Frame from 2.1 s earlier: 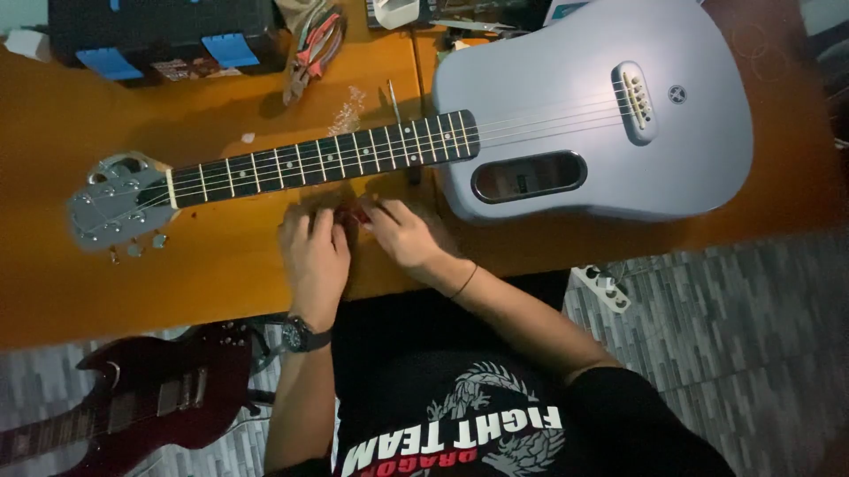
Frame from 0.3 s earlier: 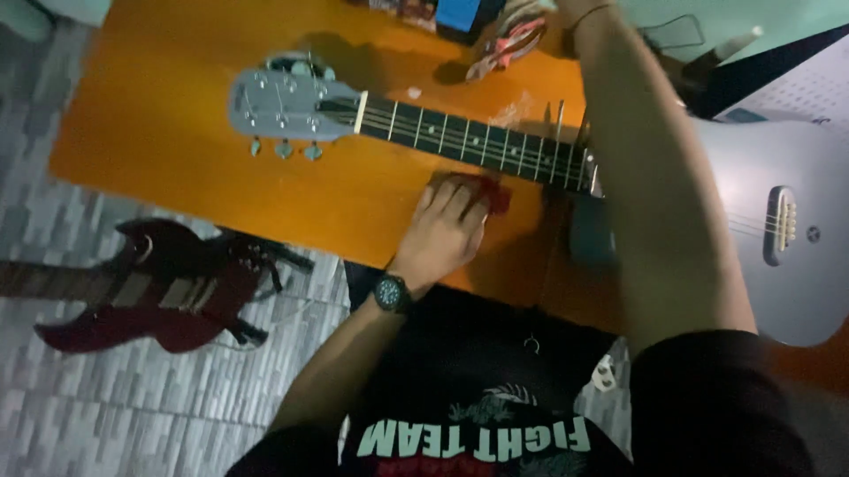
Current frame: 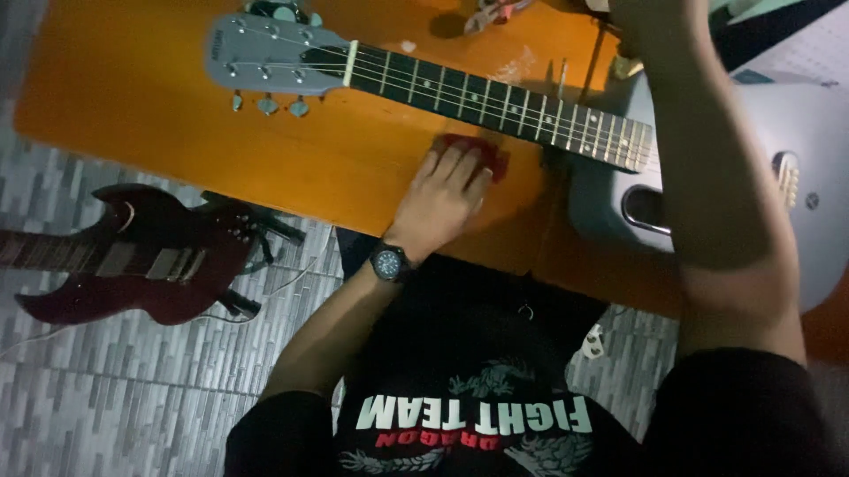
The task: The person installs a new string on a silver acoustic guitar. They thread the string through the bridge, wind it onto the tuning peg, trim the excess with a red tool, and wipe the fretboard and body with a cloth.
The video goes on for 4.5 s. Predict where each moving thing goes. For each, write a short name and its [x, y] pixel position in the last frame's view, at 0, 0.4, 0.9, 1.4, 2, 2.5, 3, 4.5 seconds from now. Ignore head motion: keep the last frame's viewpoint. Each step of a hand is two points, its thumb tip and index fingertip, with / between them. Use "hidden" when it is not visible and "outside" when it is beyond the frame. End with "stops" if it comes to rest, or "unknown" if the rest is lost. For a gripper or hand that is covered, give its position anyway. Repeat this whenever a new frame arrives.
bronze guitar string: hidden [548, 237] [558, 230] [573, 250] [539, 241] [551, 227] [554, 223] [530, 216]
left hand: [483, 185]/[487, 174] [521, 231]/[531, 213] [537, 228]/[543, 219] [555, 264]/[557, 241] [536, 238]/[537, 229] [535, 223]/[534, 219] [542, 233]/[542, 225] [525, 225]/[526, 236]

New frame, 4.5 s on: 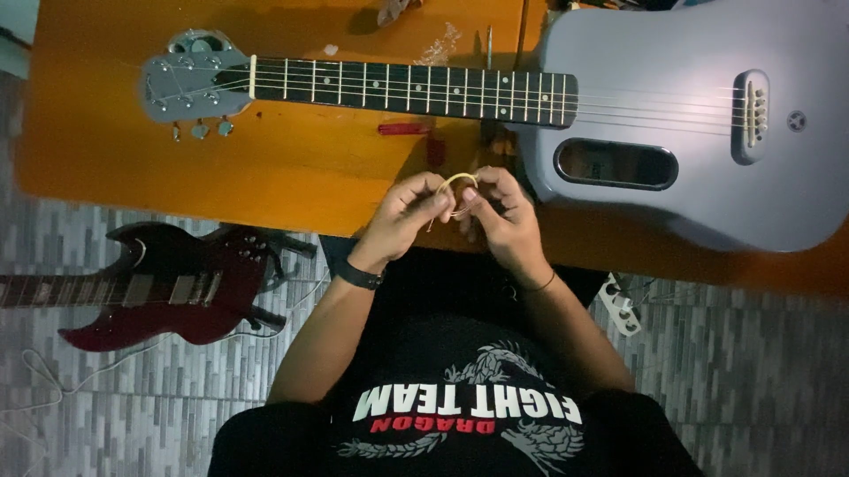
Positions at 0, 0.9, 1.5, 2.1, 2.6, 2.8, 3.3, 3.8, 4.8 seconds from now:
bronze guitar string: [459, 187] [459, 203] [456, 194] [459, 175] [463, 214] [464, 193] [453, 180] [477, 187] [440, 188]
left hand: [448, 197]/[455, 208] [448, 184]/[455, 183] [441, 177]/[446, 171] [408, 186]/[421, 153] [417, 190]/[428, 189] [439, 193]/[451, 174] [395, 161]/[414, 173] [366, 183]/[383, 157] [168, 191]/[144, 162]
right hand: [469, 190]/[470, 182] [475, 195]/[468, 188] [472, 193]/[480, 172] [486, 195]/[475, 180] [504, 208]/[482, 209] [488, 199]/[469, 190] [490, 193]/[463, 189] [584, 219]/[567, 218] [757, 226]/[728, 239]

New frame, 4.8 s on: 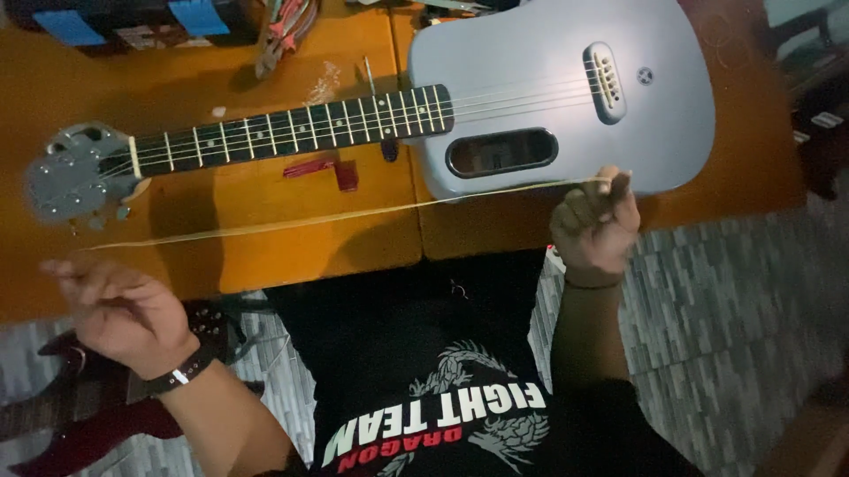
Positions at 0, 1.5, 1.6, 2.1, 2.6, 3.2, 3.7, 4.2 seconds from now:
bronze guitar string: [348, 216] [369, 305] [368, 301] [373, 305] [375, 302] [410, 166] [508, 252] [497, 254]
small white bridge pin: hidden hidden hidden hidden hidden [667, 88] [647, 89] hidden
left hand: [81, 290]/[46, 269] [358, 97]/[370, 94] [357, 95]/[368, 88] [352, 97]/[371, 82] [374, 104]/[382, 82] [571, 80]/[586, 88] [594, 79]/[605, 97] [603, 84]/[625, 85]
right hand: [626, 177]/[605, 195] outside outside outside outside [656, 95]/[667, 85] [648, 92]/[657, 85] [645, 96]/[648, 87]

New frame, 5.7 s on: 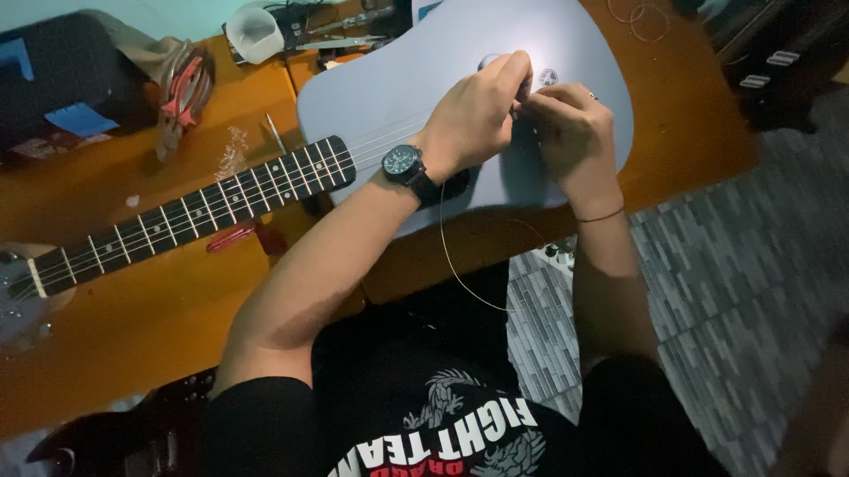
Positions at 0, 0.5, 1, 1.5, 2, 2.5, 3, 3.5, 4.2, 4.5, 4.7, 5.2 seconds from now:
bronze guitar string: [451, 265] [451, 259] [450, 255] [449, 257] [335, 289] [147, 272] [73, 284] [120, 279] [110, 297] [131, 289] [135, 282] [151, 274]
left hand: [503, 102]/[517, 92] [489, 103]/[512, 93] [495, 99]/[516, 85] [505, 98]/[510, 82] [401, 144]/[402, 149] [49, 324]/[60, 337] outside outside outside outside outside outside
right hand: [530, 104]/[523, 103] [545, 117]/[517, 110] [537, 107]/[522, 104] [534, 109]/[527, 118] [528, 124]/[522, 117] [451, 140]/[440, 126] [132, 252]/[129, 252] outside outside outside outside outside

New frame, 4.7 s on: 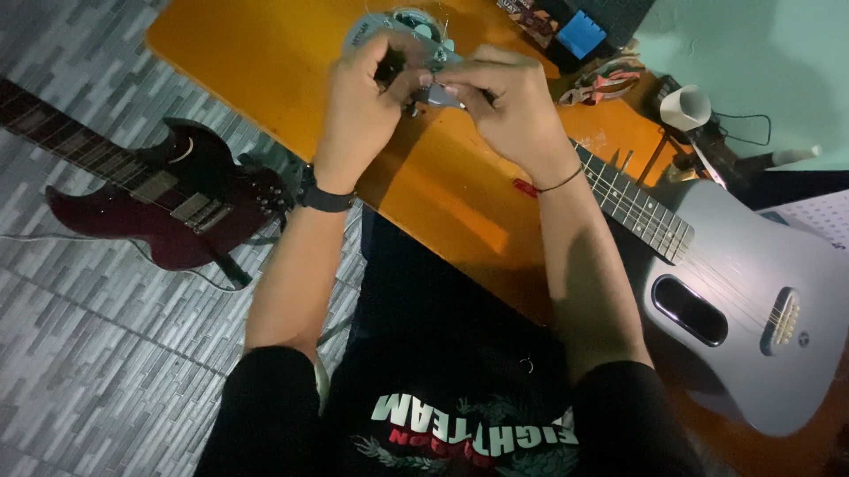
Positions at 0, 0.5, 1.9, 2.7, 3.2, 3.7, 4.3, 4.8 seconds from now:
bronze guitar string: [592, 195] [597, 199] [634, 226] [530, 143] stops
left hand: [429, 68]/[419, 65] [414, 72]/[415, 64] [399, 79]/[419, 95] [415, 85]/[417, 54] [411, 76]/[415, 67] stops
right hand: [453, 81]/[434, 77] [456, 77]/[440, 75] [457, 90]/[443, 83] [461, 79]/[452, 79] [457, 74]/[443, 80] [454, 70]/[440, 79] [453, 69]/[439, 75] [450, 65]/[443, 63]

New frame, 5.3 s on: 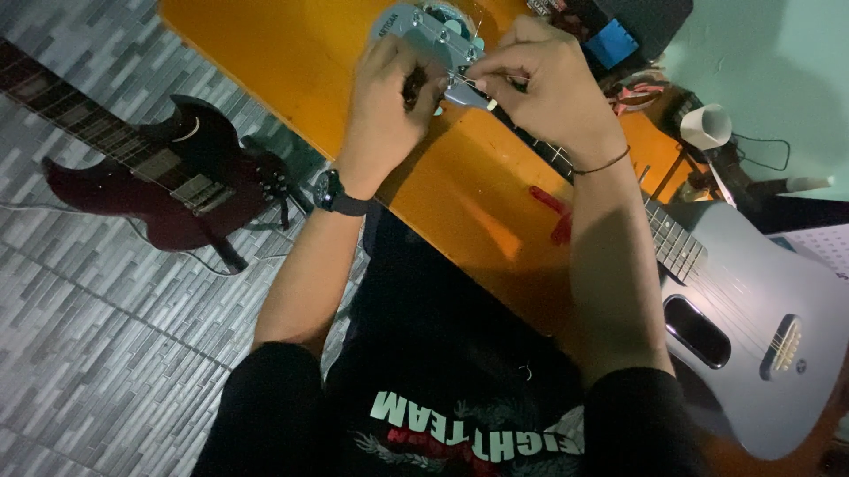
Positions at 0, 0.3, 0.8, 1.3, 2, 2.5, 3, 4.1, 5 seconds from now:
bronze guitar string: [557, 162] [642, 234] [593, 197] [596, 199] [603, 206] stops
left hand: [440, 79]/[430, 78] [437, 74]/[437, 69] [439, 66]/[442, 65] [438, 55]/[438, 55] [429, 54]/[434, 50] [430, 60]/[432, 43] [433, 61]/[425, 38] [423, 52]/[415, 37] [431, 62]/[414, 20]
right hand: [475, 74]/[468, 73] [472, 75]/[465, 78] [467, 78]/[459, 74] [472, 89]/[473, 90] [477, 84]/[483, 87] [459, 88]/[476, 81] [459, 85]/[470, 82] [483, 92]/[475, 86] [475, 102]/[457, 91]

